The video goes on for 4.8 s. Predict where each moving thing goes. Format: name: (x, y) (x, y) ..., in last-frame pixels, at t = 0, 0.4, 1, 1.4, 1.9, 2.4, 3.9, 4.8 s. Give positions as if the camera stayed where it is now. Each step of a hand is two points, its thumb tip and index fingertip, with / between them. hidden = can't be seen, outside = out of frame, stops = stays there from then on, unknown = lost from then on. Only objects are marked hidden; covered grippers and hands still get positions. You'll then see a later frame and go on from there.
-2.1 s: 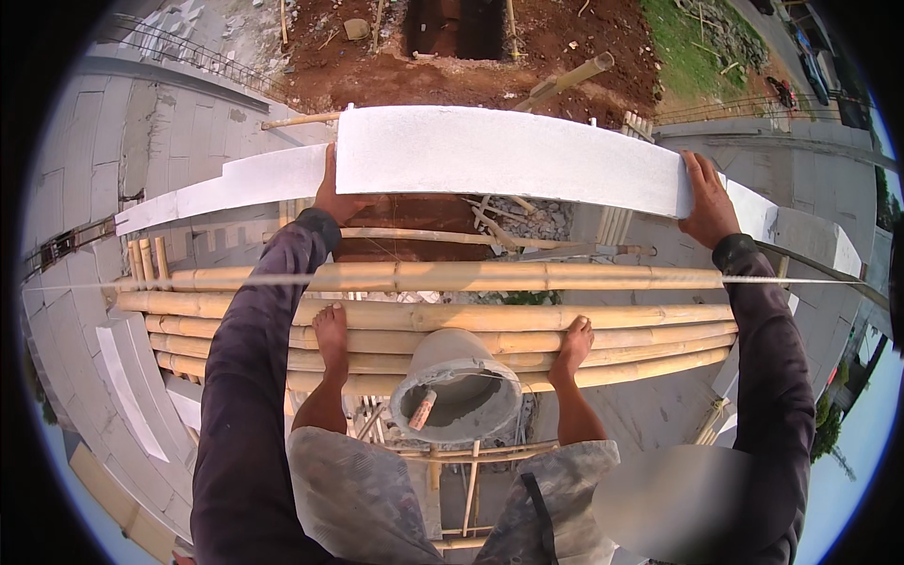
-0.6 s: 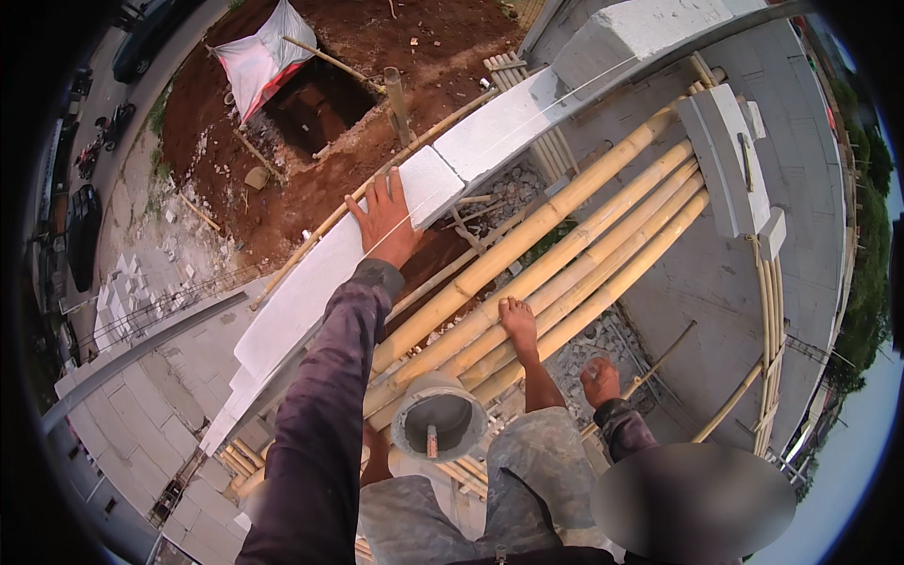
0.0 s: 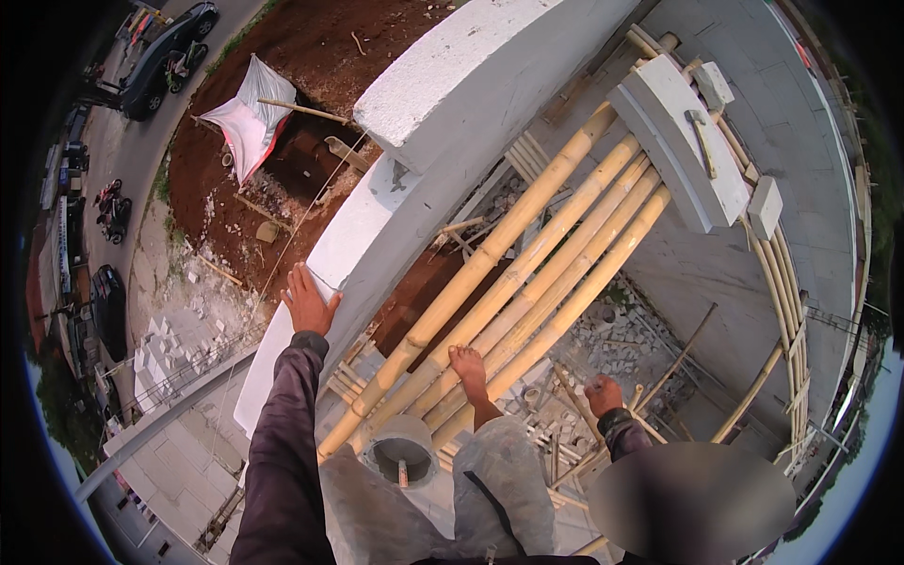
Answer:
wooden-handled hammer: (701, 141) (701, 141) (701, 139) (664, 179) (428, 285) (326, 288) (359, 287) (367, 281)
left hand: (337, 297)/(300, 264) (328, 306)/(294, 274) (319, 326)/(284, 289) (339, 312)/(301, 280) (327, 327)/(289, 287) (328, 319)/(297, 285) (297, 438)/(272, 422) (272, 418)/(244, 410)
right hand: (586, 390)/(593, 383) (640, 366)/(646, 361) (704, 166)/(716, 162) (662, 207)/(664, 210) (483, 316)/(485, 303) (368, 286)/(357, 274) (404, 298)/(401, 284) (410, 300)/(412, 281)

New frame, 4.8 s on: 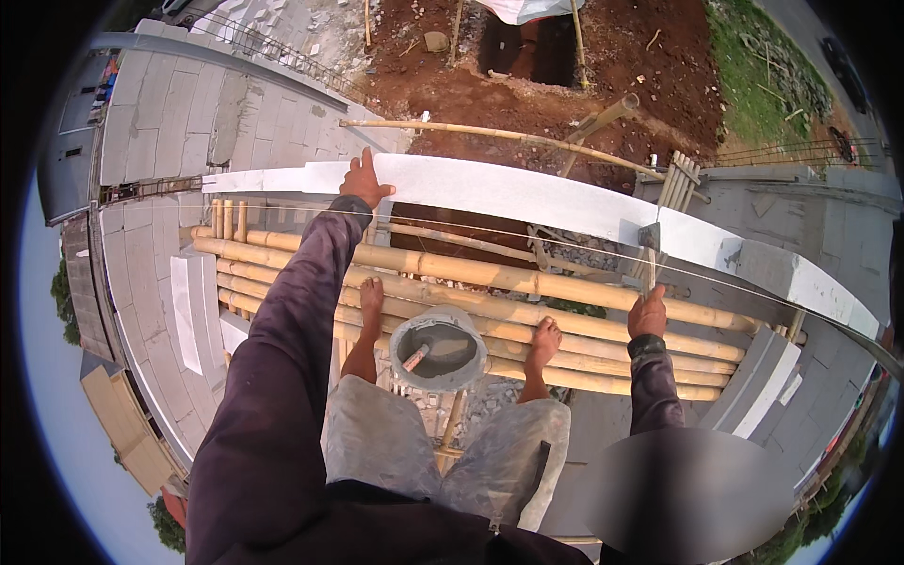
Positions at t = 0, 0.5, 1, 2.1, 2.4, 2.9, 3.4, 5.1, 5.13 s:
wooden-handled hammer: (651, 260) (567, 270) (551, 243) (548, 241) (593, 281) (595, 256) (587, 260) (508, 317) (508, 307)
left hand: (389, 194)/(367, 153) (395, 192)/(393, 155) (398, 192)/(395, 157) (392, 190)/(393, 157) (383, 186)/(387, 155) (377, 182)/(384, 152) (379, 185)/(384, 153) (371, 200)/(375, 171) (375, 206)/(379, 173)
right hand: (640, 297)/(653, 290) (551, 304)/(563, 296) (535, 281)/(549, 275) (528, 276)/(543, 274) (572, 266)/(570, 267) (581, 239)/(580, 241) (571, 251)/(570, 253) (493, 349)/(496, 350) (496, 339)/(501, 339)

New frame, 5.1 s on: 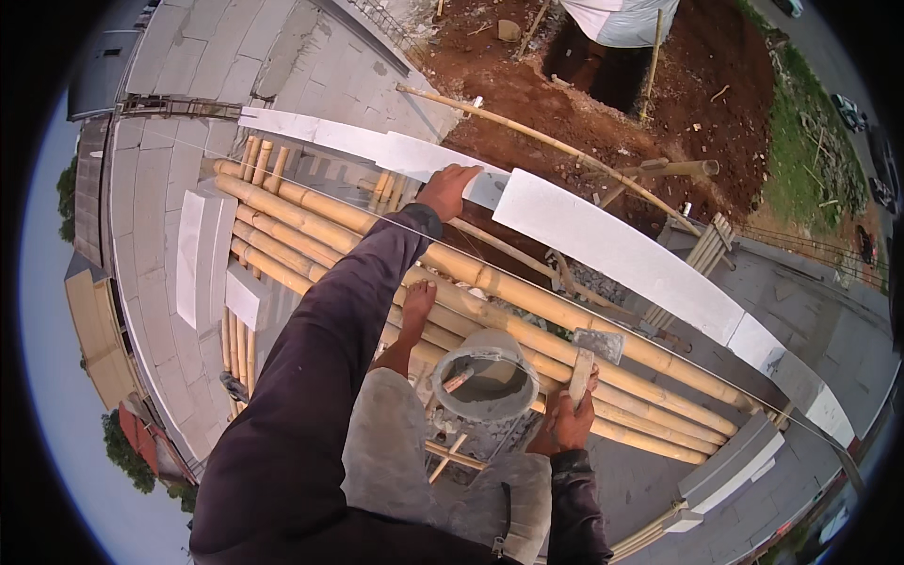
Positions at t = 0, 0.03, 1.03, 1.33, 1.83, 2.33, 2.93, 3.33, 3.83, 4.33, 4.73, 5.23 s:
wooden-handled hammer: (585, 367) (590, 360) (620, 168) (625, 265) (647, 295) (714, 331) (545, 438) (543, 430) (548, 430) (545, 430) (644, 374) (663, 354)
left hand: (465, 196)/(478, 164) (465, 204)/(482, 168) (515, 212)/(523, 169) (502, 183)/(507, 168) (508, 193)/(506, 187) (499, 189)/(495, 185) (405, 411)/(359, 382) (405, 414)/(362, 388) (407, 415)/(363, 389) (404, 415)/(363, 390) (480, 349)/(488, 306) (585, 256)/(629, 229)
right hand: (563, 397)/(564, 397) (571, 388)/(573, 389) (628, 185)/(634, 185) (607, 283)/(622, 274) (627, 322)/(640, 323) (688, 344)/(697, 350) (542, 464)/(555, 460) (547, 458)/(554, 450) (550, 457)/(558, 450) (548, 456)/(556, 448) (629, 368)/(626, 368) (656, 341)/(650, 341)

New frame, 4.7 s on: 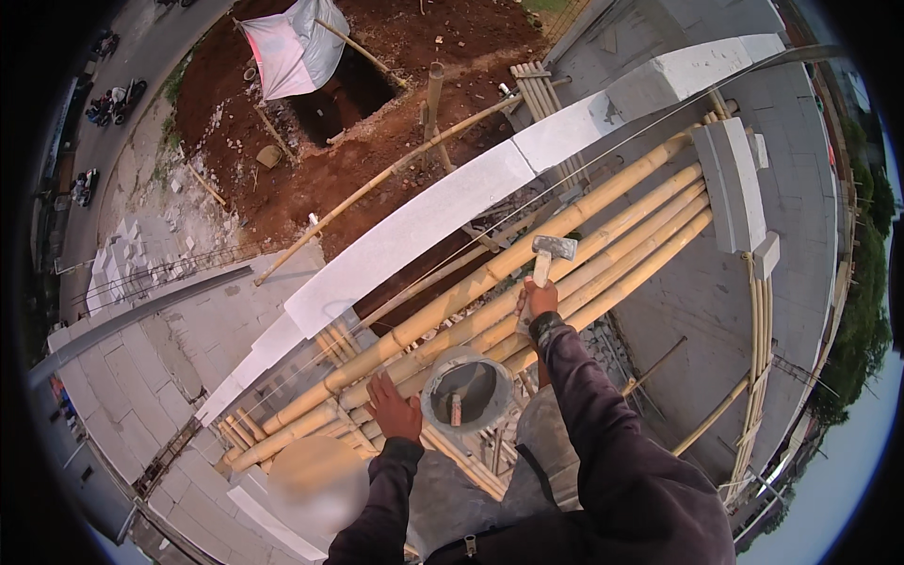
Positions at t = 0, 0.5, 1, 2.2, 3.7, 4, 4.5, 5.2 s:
wooden-handled hammer: (544, 266) (538, 234) (591, 283) stops
mortar trowel: (456, 403) (456, 403) (456, 403) (474, 406) (552, 139) (498, 182) (467, 269) (470, 394)
left hand: (416, 398)/(384, 375) (384, 283)/(373, 240) (379, 279)/(374, 239) (398, 476)/(385, 466) (417, 466)/(404, 462) (410, 468)/(399, 463) (391, 465)/(381, 459) (380, 464)/(371, 458)
right hand: (527, 279)/(530, 278) (521, 236)/(520, 242) (577, 293)/(586, 299) (479, 437)/(484, 429) (540, 160)/(541, 161) (483, 205)/(482, 207) (446, 310)/(447, 304) (461, 415)/(475, 415)

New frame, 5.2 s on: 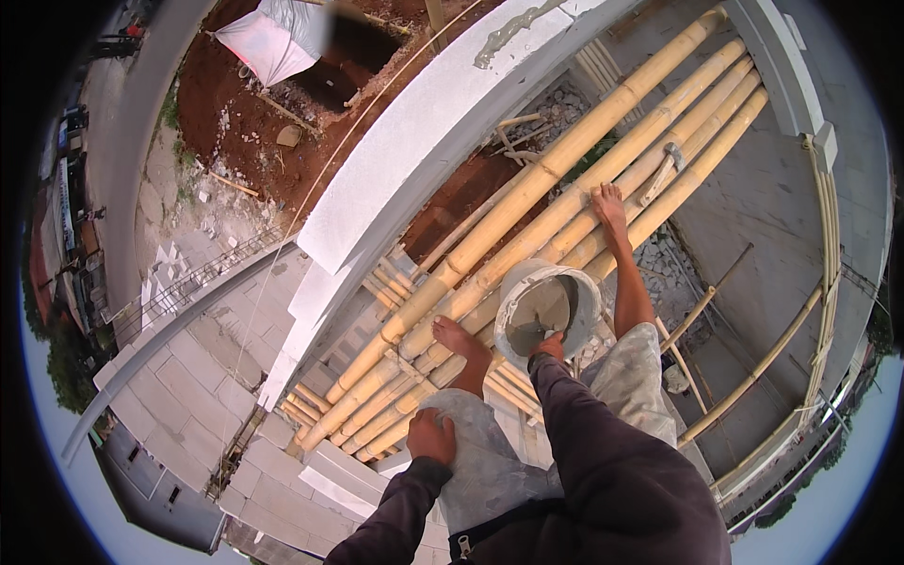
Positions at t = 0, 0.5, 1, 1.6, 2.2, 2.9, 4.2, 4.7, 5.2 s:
mortar trowel: (547, 318) (517, 261) (433, 126) (437, 111) (547, 338) (555, 307) (742, 53) (546, 322) (558, 324)
left hand: (449, 419)/(438, 412) (460, 414)/(448, 408) (462, 416)/(450, 409) (462, 416)/(451, 408) (454, 412)/(444, 404) (457, 410)/(446, 402) (501, 415)/(481, 418) (471, 430)/(454, 423) (468, 435)/(455, 427)
right hand: (539, 344)/(555, 342) (516, 304)/(525, 296) (435, 168)/(433, 164) (457, 126)/(456, 126) (544, 368)/(555, 363) (549, 332)/(556, 327) (771, 72)/(771, 83) (559, 335)/(564, 331) (564, 360)/(576, 346)

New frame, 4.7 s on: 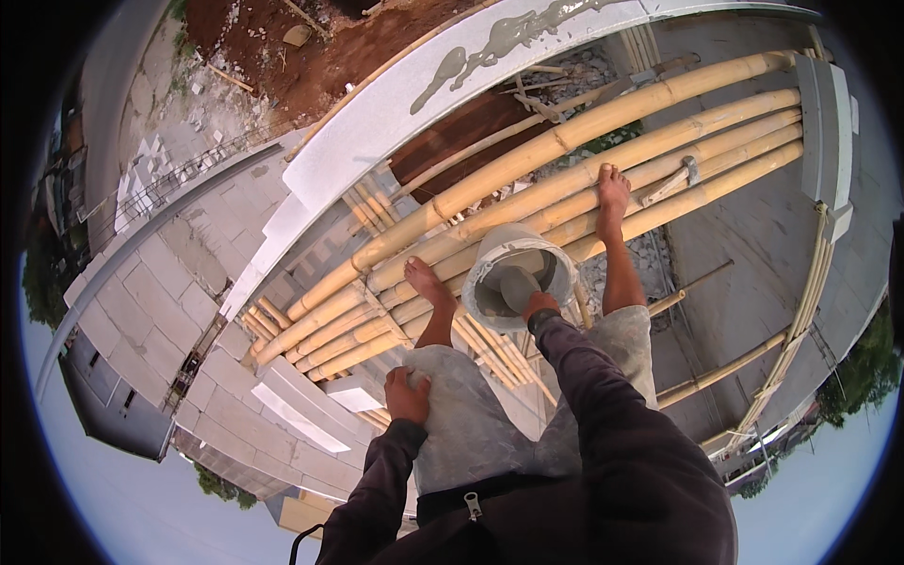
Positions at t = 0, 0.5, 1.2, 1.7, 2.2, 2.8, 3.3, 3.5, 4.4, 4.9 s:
mortar trowel: (518, 288) (529, 289) (574, 230) (759, 1) (822, 68) (524, 287) (528, 311) (528, 311) hidden hidden
left hand: (426, 381)/(411, 371) (423, 386)/(411, 377) (446, 371)/(432, 364) (475, 377)/(456, 370) (472, 372)/(456, 364) (423, 370)/(412, 366) (421, 344)/(412, 336) (431, 280)/(430, 279) (735, 115)/(723, 107) (816, 69)/(808, 59)
right hand: (528, 304)/(533, 301) (526, 325)/(540, 315) (594, 273)/(600, 252) (781, 26)/(782, 42) (842, 92)/(843, 109) (531, 302)/(537, 299) (559, 243)/(564, 234) (711, 222)/(706, 217) (725, 321)/(724, 321) (803, 226)/(794, 239)

